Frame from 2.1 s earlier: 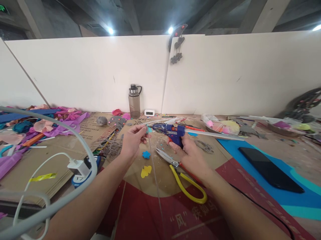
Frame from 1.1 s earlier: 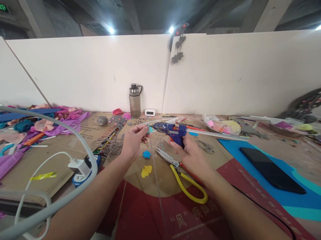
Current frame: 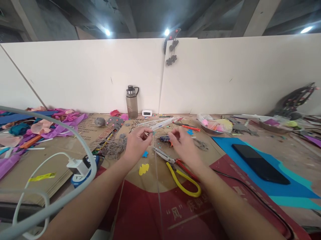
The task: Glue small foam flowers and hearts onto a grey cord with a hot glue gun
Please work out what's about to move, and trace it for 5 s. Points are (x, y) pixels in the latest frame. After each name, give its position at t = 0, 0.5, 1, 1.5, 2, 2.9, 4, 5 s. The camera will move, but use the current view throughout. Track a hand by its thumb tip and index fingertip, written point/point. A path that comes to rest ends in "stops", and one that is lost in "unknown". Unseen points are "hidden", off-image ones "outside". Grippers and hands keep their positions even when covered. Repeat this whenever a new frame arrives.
teal foam flower: (150, 133) (156, 135) (156, 136) (157, 137) (157, 138) (159, 141) (162, 142) (160, 139)
grey cord: (157, 179) (166, 185) (168, 186) (169, 187) (170, 188) (170, 186) (169, 190) (167, 188)
left hand: (152, 135)/(153, 133) (157, 134)/(155, 132) (158, 133)/(157, 133) (158, 134)/(157, 136) (157, 134)/(156, 135) (157, 133)/(159, 138) (162, 137)/(162, 140) (162, 139)/(160, 137)
right hand: (168, 134)/(171, 136) (159, 135)/(159, 136) (160, 136)/(159, 140) (160, 137)/(160, 141) (159, 137)/(160, 143) (161, 137)/(163, 140) (163, 138)/(166, 140) (161, 138)/(164, 137)

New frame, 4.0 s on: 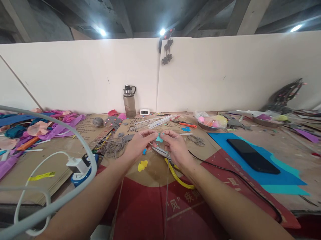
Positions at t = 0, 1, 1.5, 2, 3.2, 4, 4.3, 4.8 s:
blue hot glue gun: hidden hidden (169, 138) hidden (169, 122) (168, 122) (169, 121) (172, 131)
teal foam flower: (159, 139) (157, 136) (152, 133) (150, 130) (147, 129) (147, 130) (146, 129) (151, 130)
grey cord: (167, 183) (165, 182) (157, 182) (157, 179) stops
left hand: (159, 134)/(159, 137) (159, 136)/(157, 134) (153, 132)/(150, 131) (151, 129)/(147, 130) (147, 127)/(144, 129) (147, 127)/(144, 129) (147, 128)/(144, 129) (152, 132)/(149, 130)
right hand: (160, 135)/(163, 137) (158, 135)/(161, 134) (171, 134)/(174, 135) unknown

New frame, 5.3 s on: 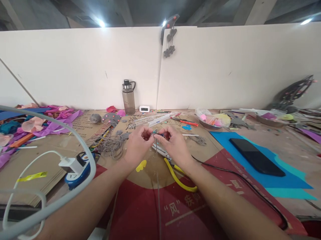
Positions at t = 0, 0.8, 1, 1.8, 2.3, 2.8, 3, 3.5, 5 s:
teal foam flower: (153, 134) (157, 134) (157, 134) (158, 133) (158, 136) (158, 137) (158, 137) (157, 137) (144, 126)
grey cord: (158, 182) (160, 184) (160, 184) (161, 185) (161, 185) (161, 186) (161, 186) (158, 187) (151, 181)
left hand: (153, 136)/(153, 133) (156, 137)/(157, 134) (156, 137)/(158, 135) (158, 135)/(159, 134) (159, 136)/(159, 136) (160, 135)/(159, 137) (160, 134)/(159, 138) (157, 135)/(156, 139) (145, 127)/(142, 129)
right hand: (156, 135)/(160, 135) (161, 132)/(159, 137) (160, 133)/(159, 137) (159, 135)/(163, 133) (162, 134)/(162, 128) (160, 134)/(160, 131) (160, 135)/(161, 135) (157, 138)/(160, 136) (166, 135)/(166, 132)

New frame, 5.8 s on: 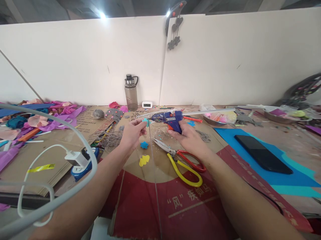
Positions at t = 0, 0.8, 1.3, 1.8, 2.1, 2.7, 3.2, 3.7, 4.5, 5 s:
blue hot glue gun: (172, 119) (178, 122) (181, 134) stops
teal foam flower: (147, 122) (149, 123) (155, 127) (159, 131) (157, 129) (160, 131) (161, 131) (163, 134) (162, 131) (161, 134)
grey cord: (155, 176) (156, 177) (159, 181) (160, 183) (161, 182) (165, 182) (165, 182) (166, 183) (163, 184) (163, 184)
left hand: (149, 122)/(145, 125) (151, 124)/(147, 125) (156, 128)/(157, 129) (160, 132)/(161, 133) (160, 130)/(157, 130) (164, 134)/(159, 133) (163, 133)/(162, 131) (164, 131)/(162, 134) (163, 128)/(162, 132) (163, 131)/(161, 134)
right hand: (169, 129)/(170, 122) (174, 129)/(176, 131) (170, 126)/(165, 124) (166, 129)/(162, 130) (169, 126)/(168, 126) (164, 130)/(165, 132) (165, 129)/(167, 132) (162, 131)/(166, 133) (163, 132)/(166, 131) (160, 134)/(164, 133)

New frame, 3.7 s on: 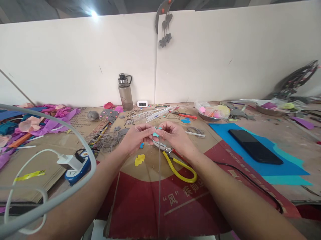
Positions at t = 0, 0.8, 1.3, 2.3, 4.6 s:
teal foam flower: (156, 133) (156, 130) (154, 133) (144, 123) (136, 119)
grey cord: (160, 181) (158, 183) (157, 183) (154, 179) (131, 211)
left hand: (157, 130)/(156, 133) (156, 127)/(155, 131) (156, 130)/(155, 133) (146, 121)/(143, 123) (135, 116)/(134, 119)
right hand: (155, 130)/(160, 131) (156, 131)/(159, 130) (153, 133)/(158, 132) (155, 138)/(155, 138) (173, 153)/(173, 155)

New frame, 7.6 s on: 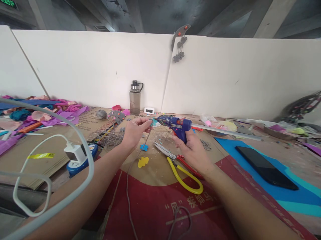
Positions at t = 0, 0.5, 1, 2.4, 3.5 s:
right hand: (174, 136)/(173, 126) (174, 136)/(173, 127) (174, 136)/(173, 132) (174, 136)/(173, 135) (174, 136)/(173, 132)

